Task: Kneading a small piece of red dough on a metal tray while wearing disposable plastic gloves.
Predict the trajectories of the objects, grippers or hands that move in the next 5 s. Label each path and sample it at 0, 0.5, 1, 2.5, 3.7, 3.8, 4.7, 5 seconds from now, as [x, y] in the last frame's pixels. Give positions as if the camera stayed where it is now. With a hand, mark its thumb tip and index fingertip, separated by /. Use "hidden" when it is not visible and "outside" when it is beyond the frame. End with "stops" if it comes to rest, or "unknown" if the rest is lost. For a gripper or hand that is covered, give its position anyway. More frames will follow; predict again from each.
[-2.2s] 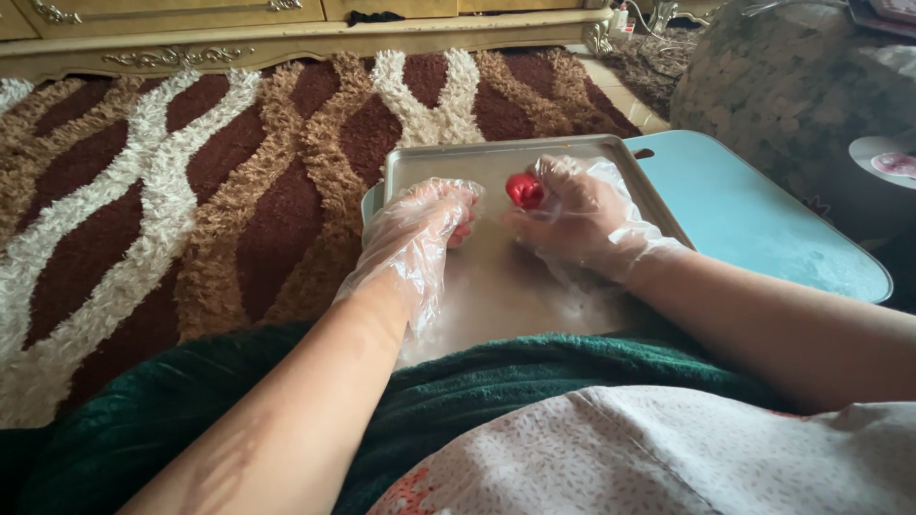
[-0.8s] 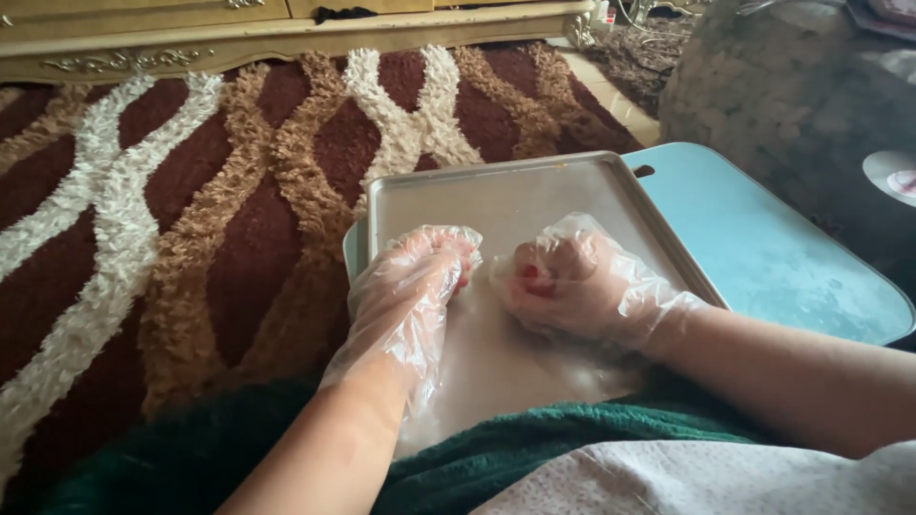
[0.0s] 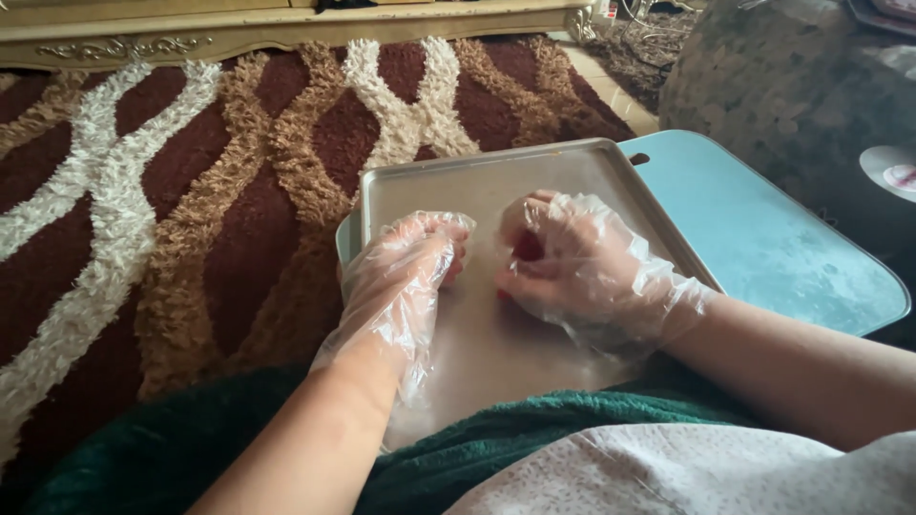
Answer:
red dough piece: [528, 246] [503, 282] [515, 224] [493, 254] [503, 253] [511, 257] [506, 257] [521, 242]
left hand: [463, 243]/[468, 240] [465, 243]/[474, 243] [465, 234]/[477, 229] [442, 229]/[440, 220] [442, 221]/[440, 214] [445, 223]/[443, 215] [439, 224]/[438, 220] [442, 224]/[439, 209]
right hand: [494, 286]/[511, 258] [496, 304]/[511, 288] [500, 247]/[514, 234] [477, 275]/[469, 249] [505, 234]/[520, 252] [502, 242]/[530, 253] [492, 288]/[501, 266] [494, 264]/[522, 268]

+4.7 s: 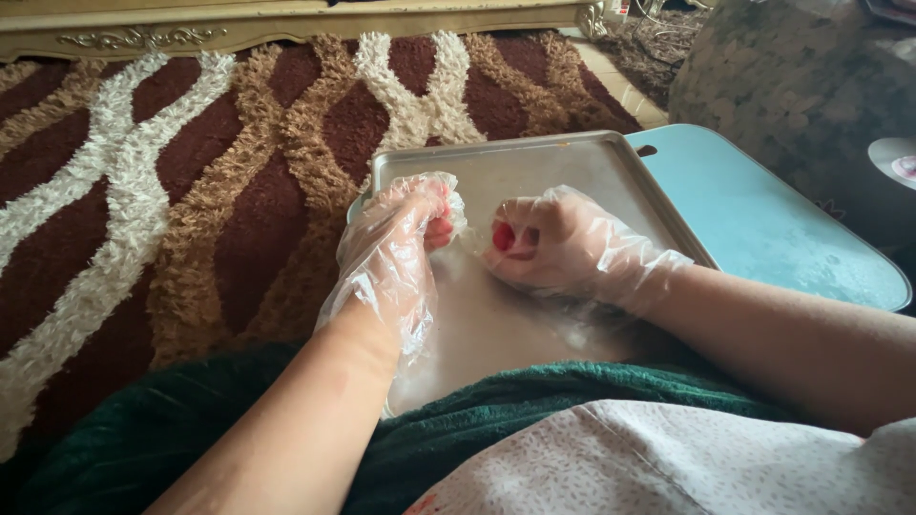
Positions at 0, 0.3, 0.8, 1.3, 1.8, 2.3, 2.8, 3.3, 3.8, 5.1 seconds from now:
red dough piece: [508, 236] [522, 216] [508, 217] [507, 231] [521, 194] [528, 227] [516, 240] [525, 247] [528, 262] [527, 250]
right hand: [494, 266]/[503, 244] [496, 238]/[523, 242] [491, 240]/[496, 211] [491, 263]/[489, 211] [495, 227]/[501, 185] [500, 251]/[500, 222] [498, 262]/[515, 253] [517, 216]/[524, 240] [503, 237]/[507, 233] [521, 210]/[528, 229]

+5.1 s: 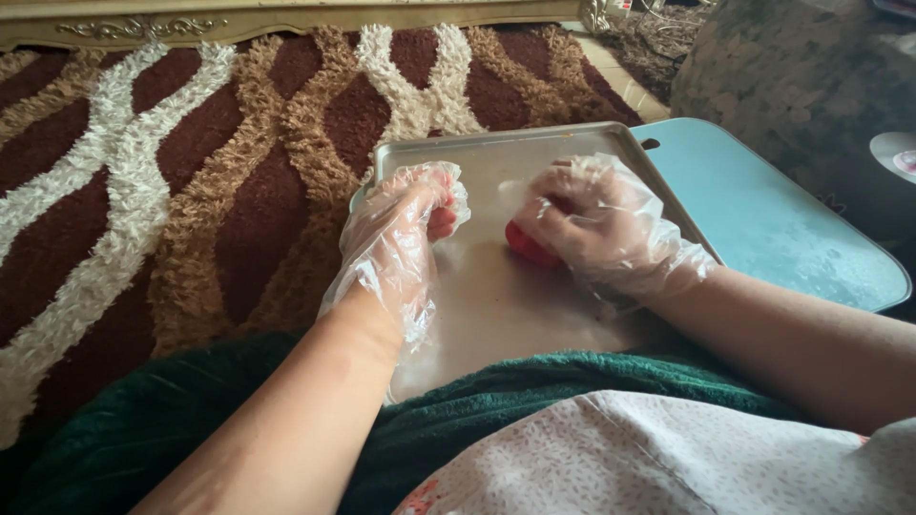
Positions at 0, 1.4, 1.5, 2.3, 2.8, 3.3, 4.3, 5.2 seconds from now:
red dough piece: [531, 242] [529, 245] [531, 248] [539, 284] [534, 279] [529, 273] [551, 287] hidden
right hand: [525, 201]/[532, 220] [506, 258]/[501, 248] [504, 261]/[498, 239] [515, 235]/[548, 271] [507, 247]/[536, 261] [497, 302]/[514, 284] [509, 297]/[517, 290] [544, 254]/[560, 265]

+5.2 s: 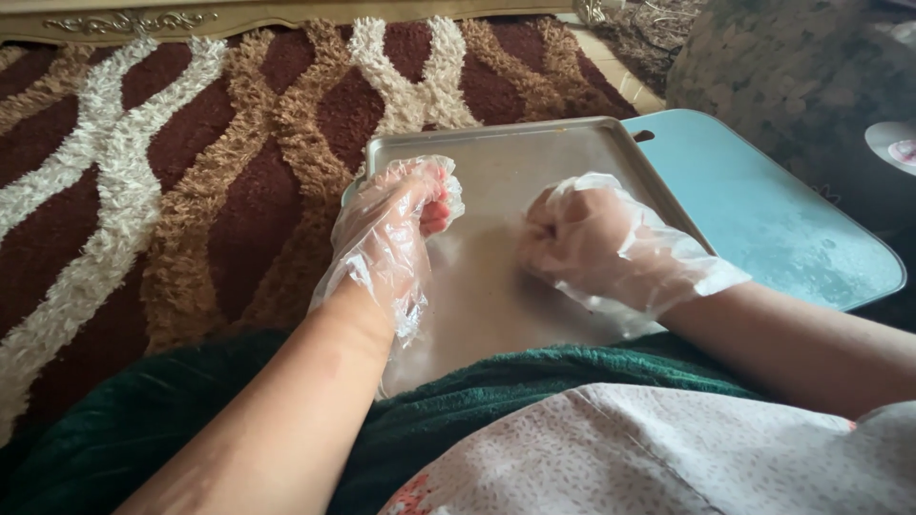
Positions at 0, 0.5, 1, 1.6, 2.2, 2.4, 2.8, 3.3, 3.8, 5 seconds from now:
red dough piece: hidden hidden [555, 263] [542, 224] [523, 223] [526, 217] [553, 215] [522, 223] [524, 218] [513, 205]
right hand: [540, 247]/[556, 258] [524, 233]/[547, 242] [518, 201]/[542, 238] [551, 164]/[547, 164] [502, 244]/[529, 234] [504, 235]/[522, 230] [516, 232]/[518, 221] [511, 210]/[518, 207] [504, 246]/[508, 225] [511, 200]/[499, 190]

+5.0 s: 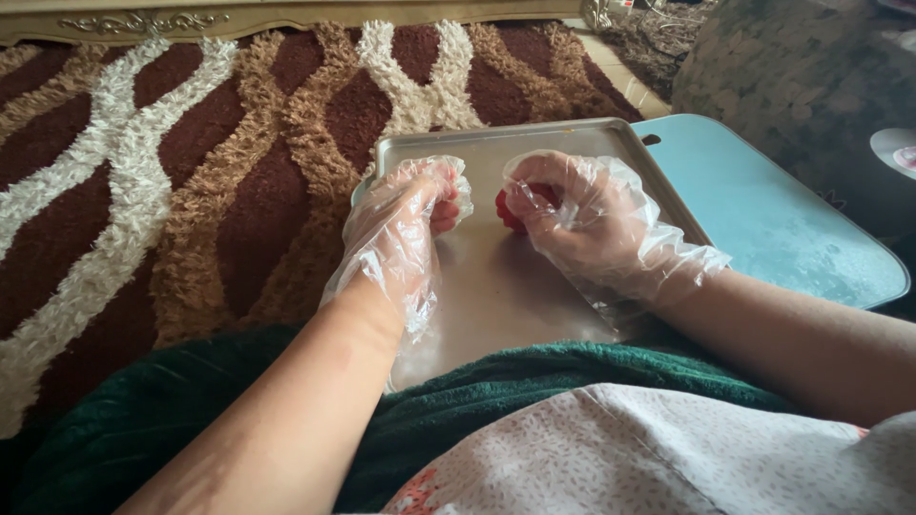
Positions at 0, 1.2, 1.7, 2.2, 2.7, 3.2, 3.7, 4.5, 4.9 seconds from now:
red dough piece: [522, 206] [522, 219] [526, 215] [545, 235] [542, 239] [544, 269] [519, 196] [516, 231] [526, 233]
right hand: [521, 201]/[509, 191] [537, 201]/[510, 200] [535, 201]/[515, 195] [528, 193]/[536, 218] [518, 230]/[519, 203] [527, 217]/[525, 214] [545, 179]/[534, 180] [498, 261]/[504, 242] [506, 255]/[510, 230]

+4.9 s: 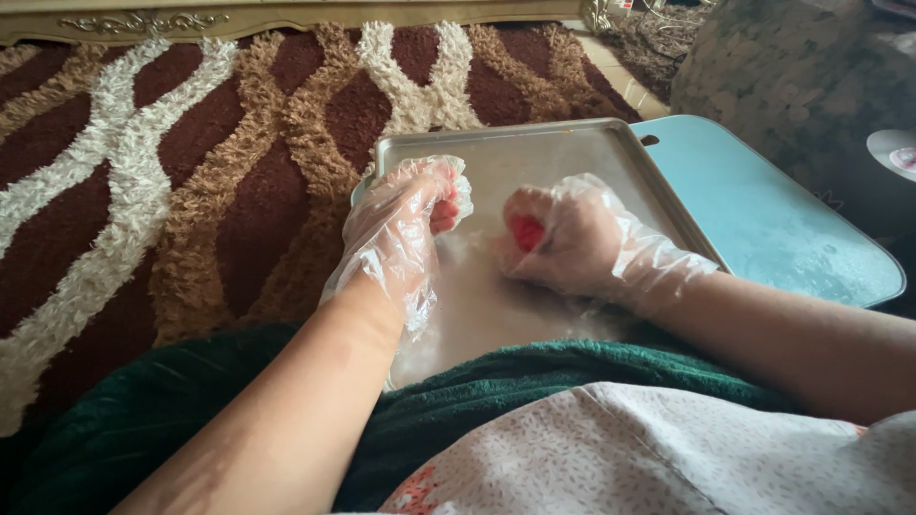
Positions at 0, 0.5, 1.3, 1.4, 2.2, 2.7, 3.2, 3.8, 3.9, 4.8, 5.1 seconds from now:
right hand: [505, 254]/[509, 228] [530, 188]/[512, 215] [516, 260]/[498, 215] [512, 263]/[498, 221] [530, 253]/[503, 223] [527, 247]/[498, 227] [532, 246]/[505, 222] [525, 241]/[509, 219] [528, 242]/[507, 220] [505, 230]/[505, 226] [514, 234]/[509, 229]

